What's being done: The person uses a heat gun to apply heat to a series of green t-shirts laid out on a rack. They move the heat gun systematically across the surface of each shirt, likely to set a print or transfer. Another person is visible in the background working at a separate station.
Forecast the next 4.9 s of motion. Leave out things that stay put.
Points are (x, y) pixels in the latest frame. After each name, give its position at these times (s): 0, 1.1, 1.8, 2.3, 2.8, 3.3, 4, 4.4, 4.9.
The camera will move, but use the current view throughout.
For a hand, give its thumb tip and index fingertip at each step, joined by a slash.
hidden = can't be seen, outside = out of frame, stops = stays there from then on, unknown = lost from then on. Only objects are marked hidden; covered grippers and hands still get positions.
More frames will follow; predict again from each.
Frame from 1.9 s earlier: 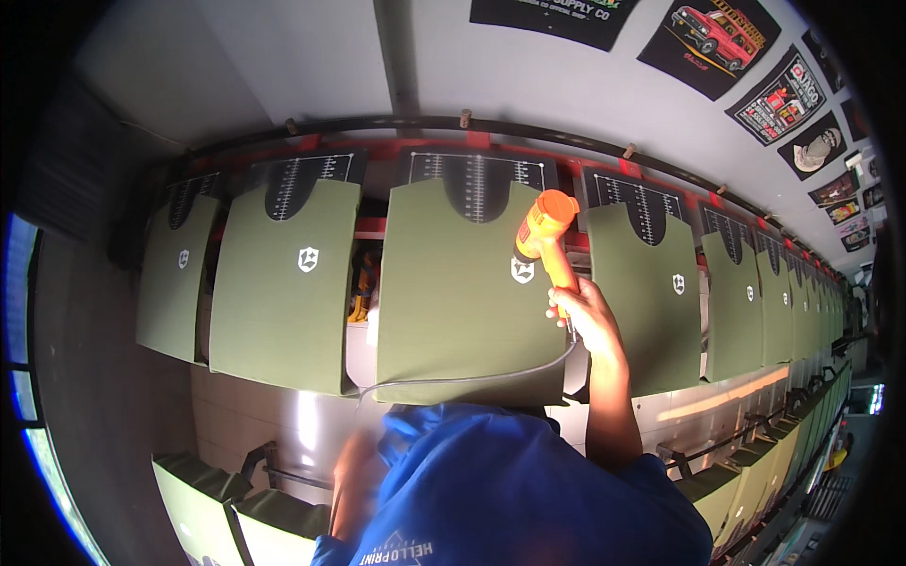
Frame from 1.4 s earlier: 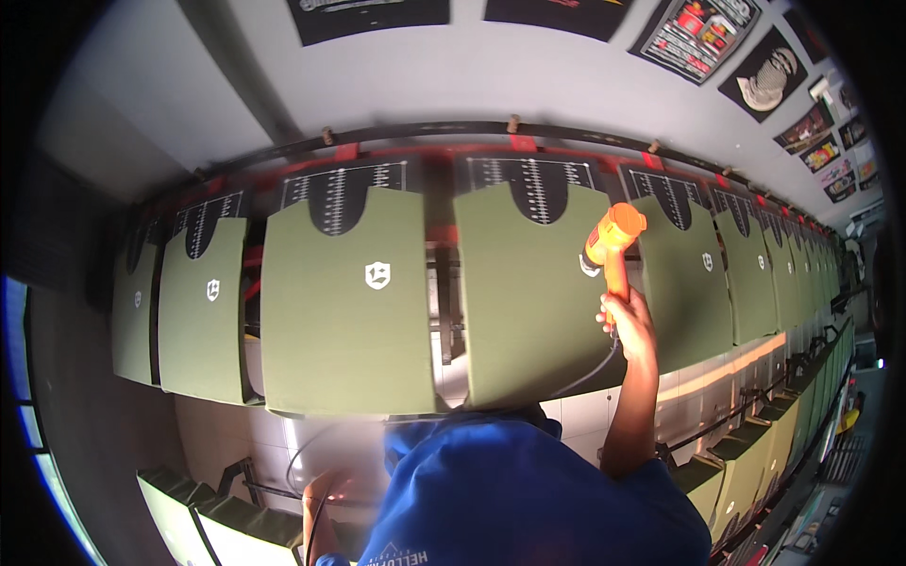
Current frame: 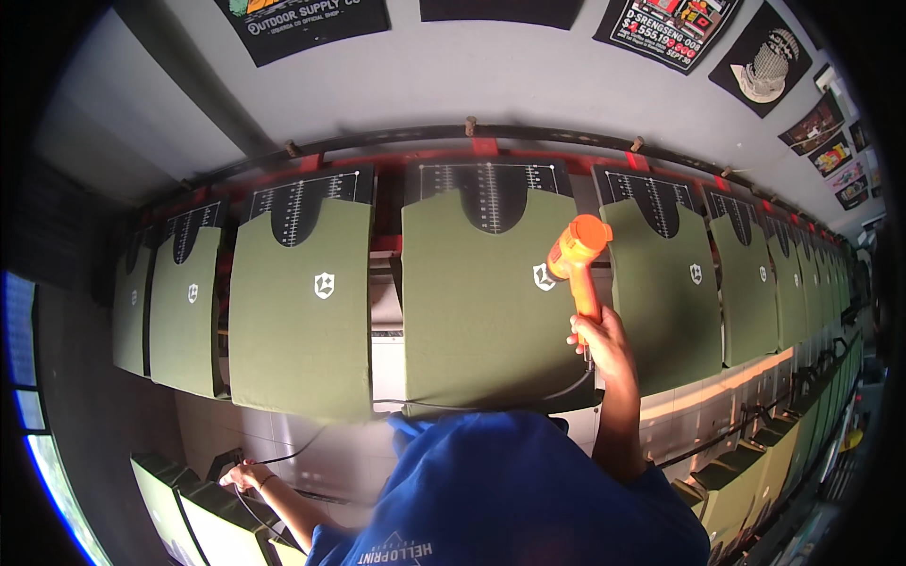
orange heat gun: (579, 258) (566, 250) (728, 260) (723, 253) (727, 256) (726, 261) (728, 268) (746, 271) (790, 272)
black power cord: (283, 457) (283, 451) (518, 474) (468, 448) (435, 448) (414, 453) (464, 479) (554, 474) (610, 401)
left hand: (226, 476)/(239, 464) (296, 445)/(301, 459) (508, 469)/(502, 473) (474, 422)/(473, 419) (426, 436)/(440, 435) (385, 483)/(386, 472) outside/(404, 543) (517, 529)/(501, 513) (625, 379)/(617, 385)
right hand: (575, 318)/(576, 314) (577, 312)/(573, 304) (731, 299)/(727, 299) (727, 294)/(722, 289) (729, 295)/(724, 291) (730, 302)/(727, 301) (733, 309)/(730, 307) (754, 310)/(749, 308) (792, 300)/(788, 301)

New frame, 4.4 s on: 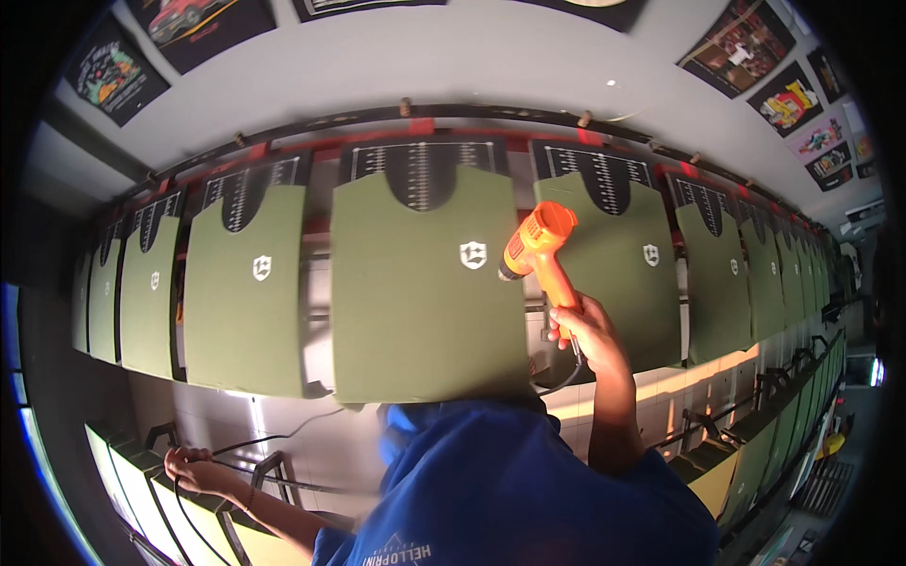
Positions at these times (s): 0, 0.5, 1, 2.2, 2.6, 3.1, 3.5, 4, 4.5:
orange heat gun: (539, 246) (693, 251) (680, 231) (680, 243) (684, 245) (675, 237) (720, 257) (768, 277) (759, 255)
black power cord: (238, 446) (335, 399) (401, 401) (411, 401) (413, 402) (467, 407) (505, 409) (546, 409) (552, 419)
left hand: (168, 459)/(172, 448) (365, 379)/(371, 385) (414, 379)/(408, 380) (419, 373)/(415, 374) (421, 371)/(418, 376) (414, 363)/(402, 369) (494, 326)/(483, 329) (557, 387)/(546, 390) (562, 386)/(556, 389)
right hand: (555, 310)/(552, 305) (694, 295)/(690, 296) (684, 274)/(680, 274) (687, 289)/(681, 285) (689, 292)/(684, 290) (679, 287)/(670, 281) (720, 301)/(713, 298) (763, 308)/(759, 304) (760, 285)/(756, 285)

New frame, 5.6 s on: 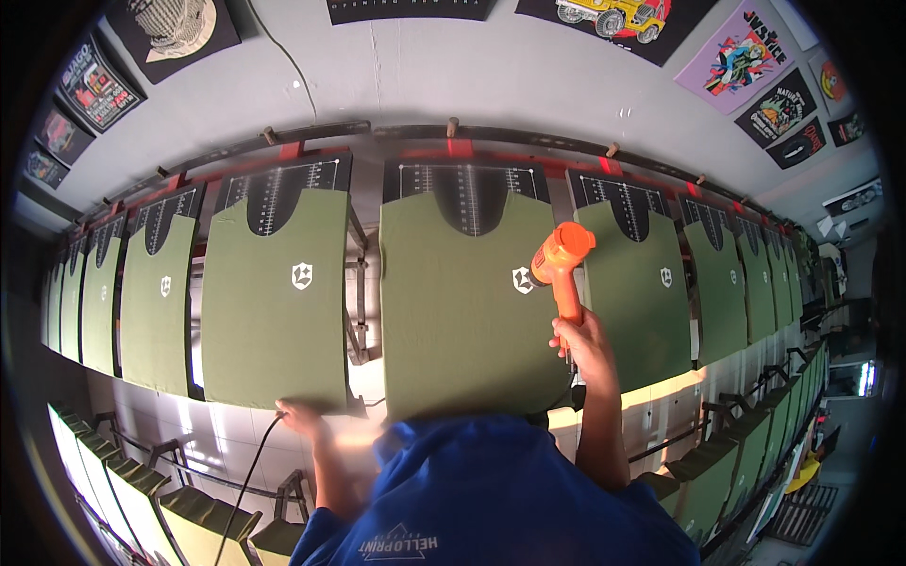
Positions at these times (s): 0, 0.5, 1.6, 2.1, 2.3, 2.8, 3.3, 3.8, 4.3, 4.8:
orange heat gun: (562, 263) (552, 269) (654, 287) (702, 263) (700, 262) (697, 260) (702, 266) (697, 270) (702, 273) (707, 268)
black power cord: (272, 426) (272, 422) (338, 469) (431, 455) (433, 445) (430, 440) (397, 439) (396, 440) (407, 439) (418, 456)
left hand: (275, 401)/(289, 398) (275, 399)/(286, 398) (341, 439)/(353, 441) (438, 430)/(442, 429) (440, 423)/(438, 422) (438, 416)/(427, 411) (408, 412)/(390, 414) (407, 413)/(388, 413) (415, 414)/(401, 411) (418, 437)/(429, 428)
right hand: (558, 320)/(558, 319) (552, 328)/(553, 323) (663, 338)/(656, 332) (705, 301)/(700, 301) (703, 297)/(697, 296) (700, 299)/(694, 296) (704, 304)/(699, 303) (703, 310)/(697, 308) (705, 313)/(700, 311) (714, 308)/(706, 303)

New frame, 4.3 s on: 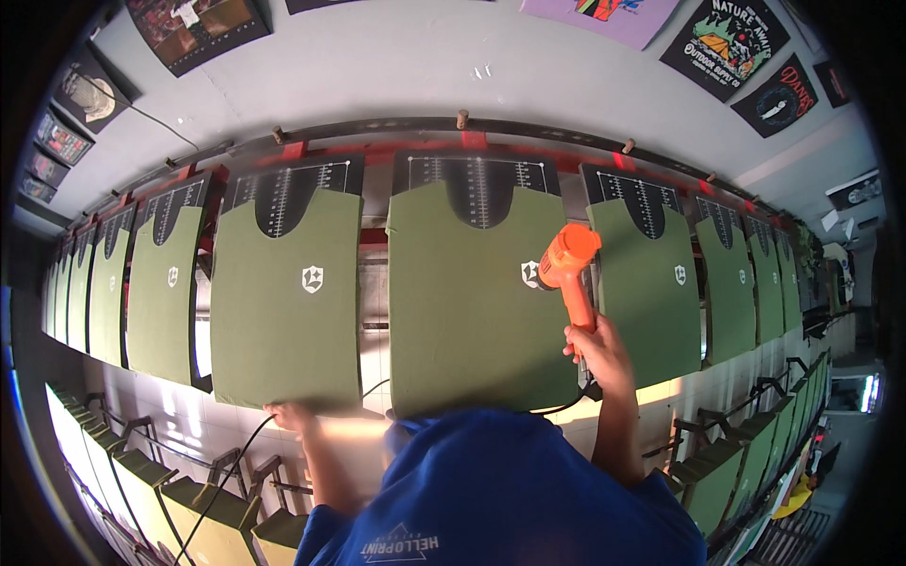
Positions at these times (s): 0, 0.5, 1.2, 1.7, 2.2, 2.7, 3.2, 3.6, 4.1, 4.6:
orange heat gun: (571, 266) (581, 258) (718, 269) (712, 257) (715, 256) (715, 260) (711, 265) (714, 270) (713, 258) (755, 284)
black power cord: (265, 423) (268, 439) (428, 520) (424, 454) (418, 443) (394, 437) (398, 436) (423, 433) (413, 435) (536, 470)
left hand: (269, 402)/(266, 398) (270, 422)/(283, 416) (428, 500)/(443, 498) (427, 433)/(432, 422) (421, 423)/(418, 412) (404, 409)/(391, 408) (408, 409)/(395, 407) (429, 412)/(426, 404) (415, 414)/(418, 412) (503, 489)/(504, 483)
right hand: (571, 327)/(570, 322) (589, 320)/(583, 311) (719, 304)/(713, 304) (715, 292)/(710, 293) (716, 290)/(710, 293) (716, 297)/(711, 298) (715, 305)/(709, 303) (716, 310)/(711, 308) (716, 296)/(710, 293) (759, 314)/(753, 312)

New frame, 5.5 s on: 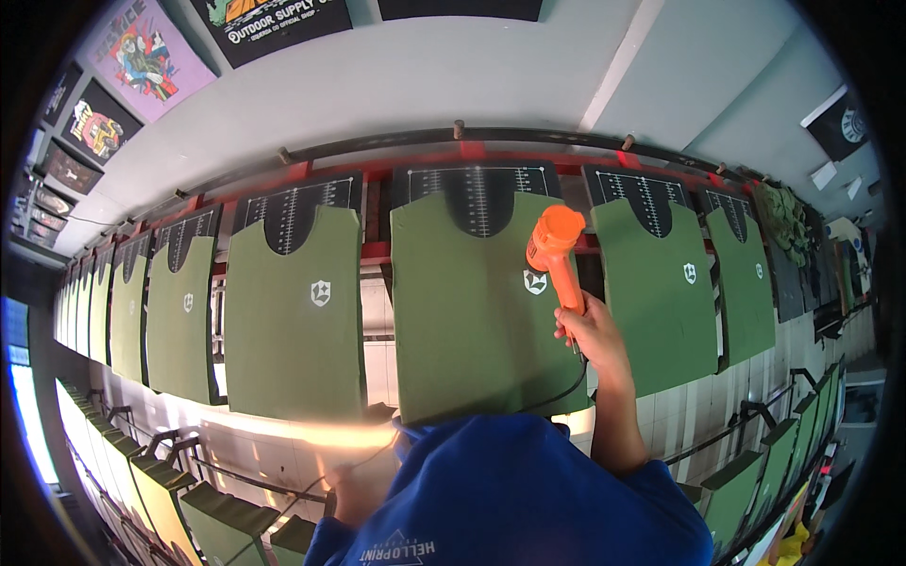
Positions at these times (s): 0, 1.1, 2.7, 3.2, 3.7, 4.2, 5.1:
orange heat gun: (555, 249) (564, 263) (585, 274) (720, 280) (721, 252) (721, 252) (723, 260)
black power cord: (313, 485) (273, 435) (273, 438) (397, 546) (431, 523) (429, 490) (428, 492)
left hand: (308, 465)/(314, 461) (285, 412)/(277, 412) (280, 417)/(284, 413) (404, 518)/(408, 514) (442, 491)/(449, 487) (434, 471)/(441, 464) (436, 469)/(444, 467)
right hand: (561, 309)/(559, 304) (568, 323)/(567, 323) (593, 337)/(589, 329) (720, 326)/(714, 322) (728, 293)/(721, 290) (726, 293)/(721, 292) (728, 300)/(723, 300)

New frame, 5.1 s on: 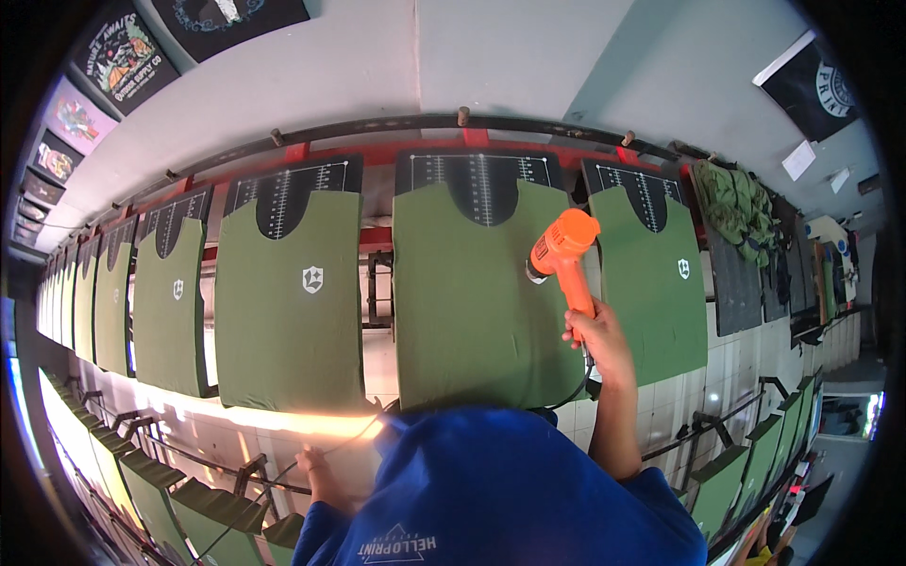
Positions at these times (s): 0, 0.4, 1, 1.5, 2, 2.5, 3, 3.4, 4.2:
orange heat gun: (565, 253) (566, 259) (573, 263) (566, 250) (696, 278) (723, 257) stops
black power cord: (287, 471) (286, 468) (293, 474) (308, 484) (385, 472) (417, 510) (421, 477) stops
left hand: (298, 452)/(303, 451) (297, 450)/(304, 447) (304, 455)/(308, 454) (315, 460)/(320, 458) (340, 480)/(347, 475) (423, 479)/(431, 473) (428, 453)/(437, 445) (436, 453)/(444, 449) (436, 450)/(441, 447)
right hand: (568, 311)/(567, 310) (567, 320)/(564, 313) (578, 328)/(575, 315) (571, 314)/(567, 301) (697, 329)/(691, 321) (728, 297)/(721, 293) (719, 295)/(713, 291) stops

